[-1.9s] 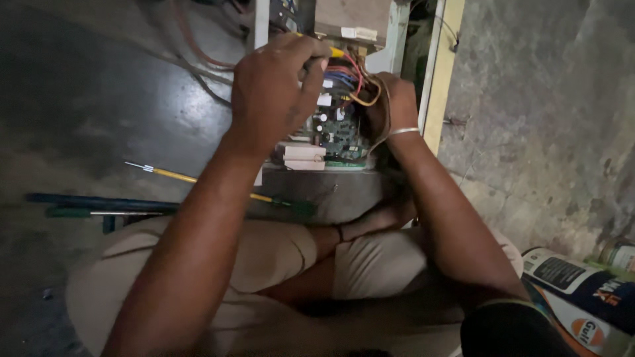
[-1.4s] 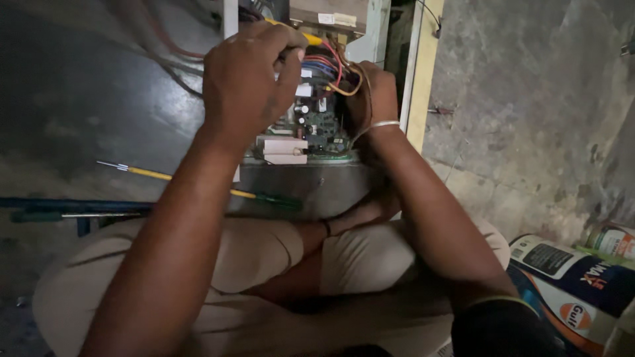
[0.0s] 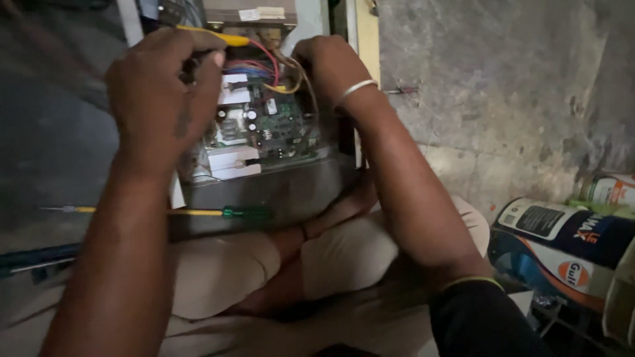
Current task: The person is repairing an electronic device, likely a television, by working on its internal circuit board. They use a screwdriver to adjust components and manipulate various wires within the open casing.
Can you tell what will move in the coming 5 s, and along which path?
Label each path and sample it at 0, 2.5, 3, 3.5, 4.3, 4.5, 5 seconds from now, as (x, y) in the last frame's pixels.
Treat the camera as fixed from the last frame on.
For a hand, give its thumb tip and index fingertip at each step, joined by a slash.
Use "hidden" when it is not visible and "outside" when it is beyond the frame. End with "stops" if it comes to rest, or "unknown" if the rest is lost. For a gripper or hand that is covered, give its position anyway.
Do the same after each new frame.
red wire bundle with yellow sleeve: (224, 39) hidden hidden hidden (281, 77) stops
thin red-black wire with white connector: hidden (263, 187) (263, 187) (263, 187) (263, 187) (249, 187) (253, 187)
thin grey-brown connector cable: (314, 104) hidden (301, 114) (311, 102) (325, 147) (326, 147) (352, 153)
left hand: (213, 58)/(214, 49) (186, 75)/(169, 69) (198, 74)/(189, 68) (191, 56)/(189, 61) (260, 218)/(246, 216) (283, 219)/(268, 216) (279, 208)/(272, 220)

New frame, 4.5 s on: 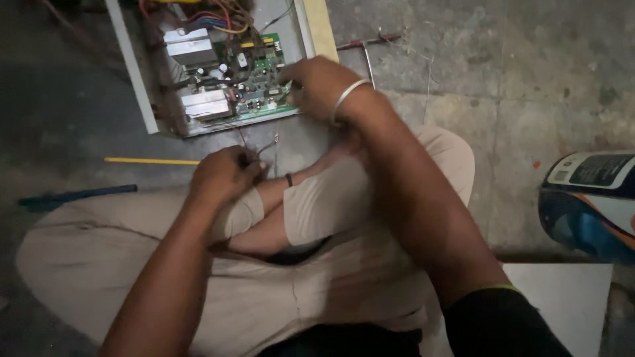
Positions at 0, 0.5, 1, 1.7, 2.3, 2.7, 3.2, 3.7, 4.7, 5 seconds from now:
thin red-black wire with white connector: (246, 149) (248, 148) (273, 137) (219, 124) (191, 113) (192, 111) (199, 94) (201, 87) hidden hidden
thin grey-brown connector cable: (285, 91) (305, 91) (299, 101) (299, 91) (283, 77) (280, 79) (273, 72) (272, 71) (274, 78) (269, 72)
left hand: (262, 164)/(254, 166) (257, 154)/(255, 167) (276, 142)/(282, 144) (239, 136)/(195, 87) (202, 120)/(183, 95) (186, 123)/(181, 101) (210, 127)/(192, 100) (206, 113)/(202, 113) (182, 99)/(159, 81) (181, 93)/(175, 87)
right hand: (296, 97)/(282, 83) (314, 90)/(306, 73) (313, 115)/(302, 109) (305, 76)/(299, 65) (282, 69)/(275, 56) (283, 74)/(286, 64) (277, 71)/(283, 67) (274, 60)/(272, 48) (279, 76)/(284, 77) (271, 81)/(287, 79)

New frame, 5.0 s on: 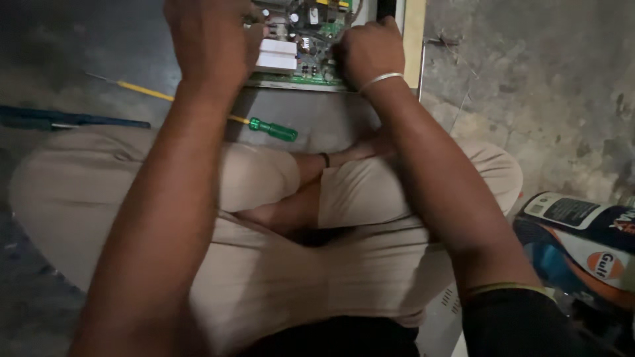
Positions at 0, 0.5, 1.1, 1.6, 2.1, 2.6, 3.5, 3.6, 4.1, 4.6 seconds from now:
thin red-black wire with white connector: hidden (259, 24) (256, 39) (255, 74) (283, 92) hidden hidden hidden hidden hidden
thin grey-brown connector cable: (337, 40) (337, 42) (333, 41) (329, 42) (342, 34) (351, 26) (351, 24) (349, 24) (355, 23) (357, 26)
left hand: (259, 31)/(257, 21) (242, 31)/(246, 23) (242, 36)/(245, 33) (229, 66)/(227, 58) (288, 110)/(289, 115) (292, 102)/(294, 105) (300, 96)/(306, 100) (300, 95)/(307, 99) stops
right hand: (337, 50)/(353, 53) (340, 43)/(344, 34) (337, 36)/(337, 27) (331, 51)/(343, 42) (349, 38)/(354, 35) (356, 26)/(361, 28) (324, 41)/(334, 34) (323, 43)/(331, 34) (332, 41)/(340, 31) (336, 35)/(353, 31)

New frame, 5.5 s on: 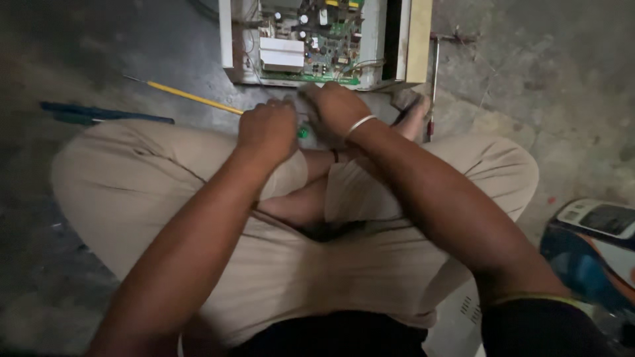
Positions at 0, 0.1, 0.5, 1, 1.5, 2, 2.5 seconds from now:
thin red-black wire with white connector: (278, 98) (275, 99) (287, 93) (289, 94) (292, 96) (303, 91) (300, 89)
left hand: (288, 127)/(286, 114) (287, 127)/(283, 107) (311, 140)/(296, 94) (299, 125)/(292, 107) (320, 151)/(287, 105) (322, 147)/(291, 95) (307, 132)/(295, 91)
right hand: (312, 114)/(305, 101) (312, 115)/(309, 111) (304, 94)/(306, 90) (308, 102)/(304, 93) (307, 102)/(309, 97) (325, 110)/(326, 102) (314, 103)/(308, 96)

